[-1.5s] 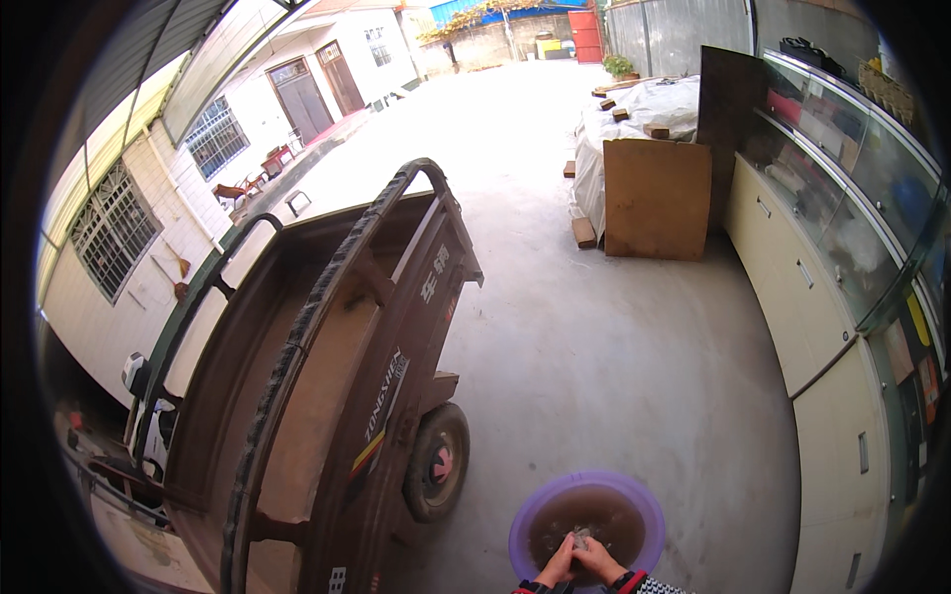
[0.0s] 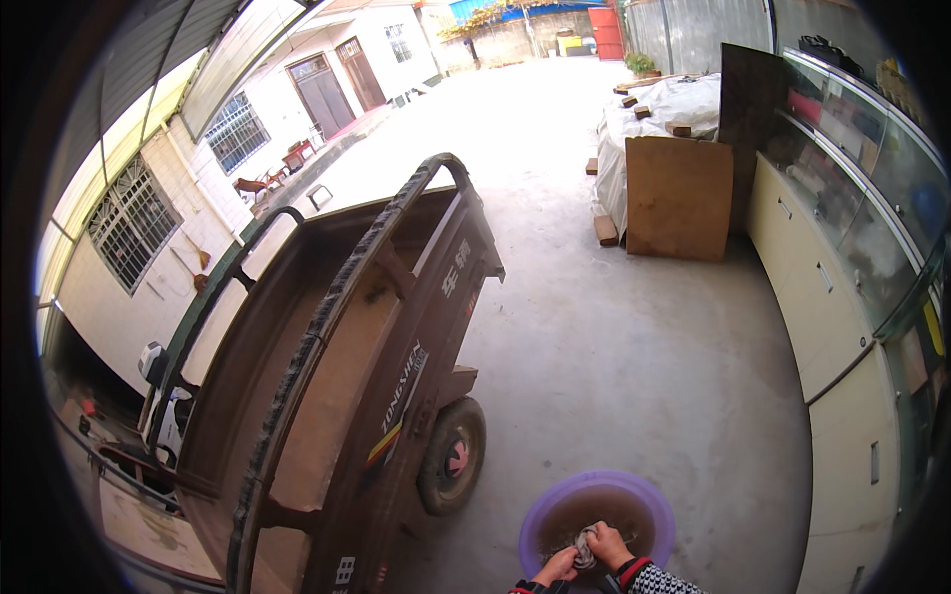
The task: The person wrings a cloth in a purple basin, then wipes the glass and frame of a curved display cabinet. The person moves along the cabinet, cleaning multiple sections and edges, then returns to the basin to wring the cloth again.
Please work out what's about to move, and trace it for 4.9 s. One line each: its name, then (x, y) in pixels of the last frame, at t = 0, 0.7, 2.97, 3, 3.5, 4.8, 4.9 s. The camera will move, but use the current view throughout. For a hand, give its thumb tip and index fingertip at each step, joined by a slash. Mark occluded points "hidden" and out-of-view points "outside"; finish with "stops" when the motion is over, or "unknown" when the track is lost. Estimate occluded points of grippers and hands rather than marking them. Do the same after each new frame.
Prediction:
gray wet cloth: (584, 551) (593, 540) (607, 551) (607, 552) (595, 570) outside (595, 578)
left hand: (581, 546)/(591, 543) (580, 536)/(585, 533) (608, 521)/(610, 509) (608, 522)/(612, 510) (615, 533)/(630, 525) (632, 564)/(648, 563) (631, 549)/(645, 546)
right hand: (591, 532)/(596, 529) (598, 544)/(601, 538) (594, 568)/(585, 546) (592, 569)/(586, 547) (576, 586)/(574, 576) outside (576, 580)/(572, 575)

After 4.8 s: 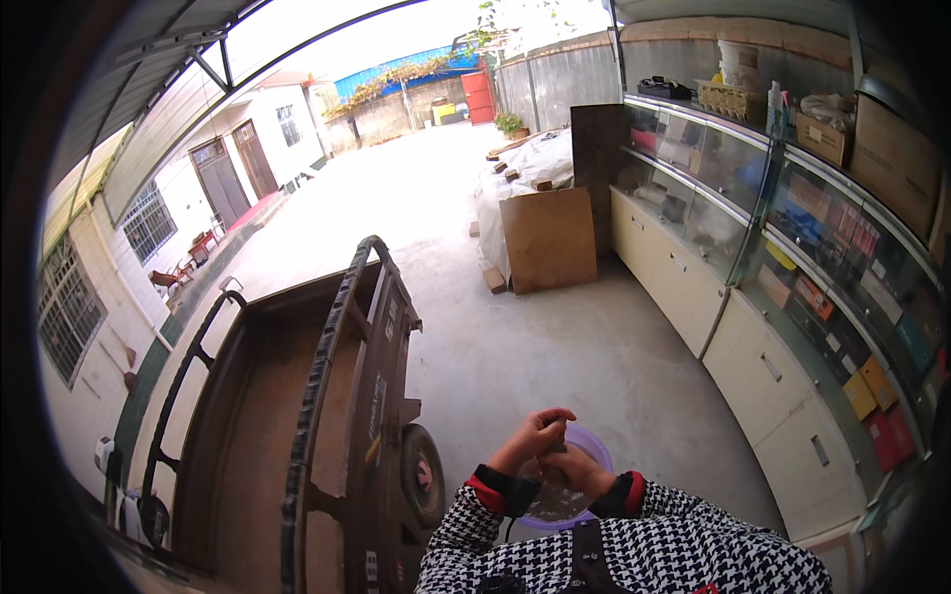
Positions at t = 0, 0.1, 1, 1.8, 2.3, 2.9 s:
gray wet cloth: (553, 454) (553, 460) (540, 436) (553, 447) (552, 446) (547, 451)
left hand: (563, 423)/(573, 422) (564, 431)/(573, 429) (529, 392)/(538, 390) (548, 403)/(556, 399) (552, 423)/(556, 416) (546, 424)/(551, 416)
right hand: (544, 459)/(541, 462) (541, 463)/(538, 464) (563, 437)/(550, 446) (561, 440)/(547, 437) (572, 425)/(567, 419) (561, 441)/(553, 428)

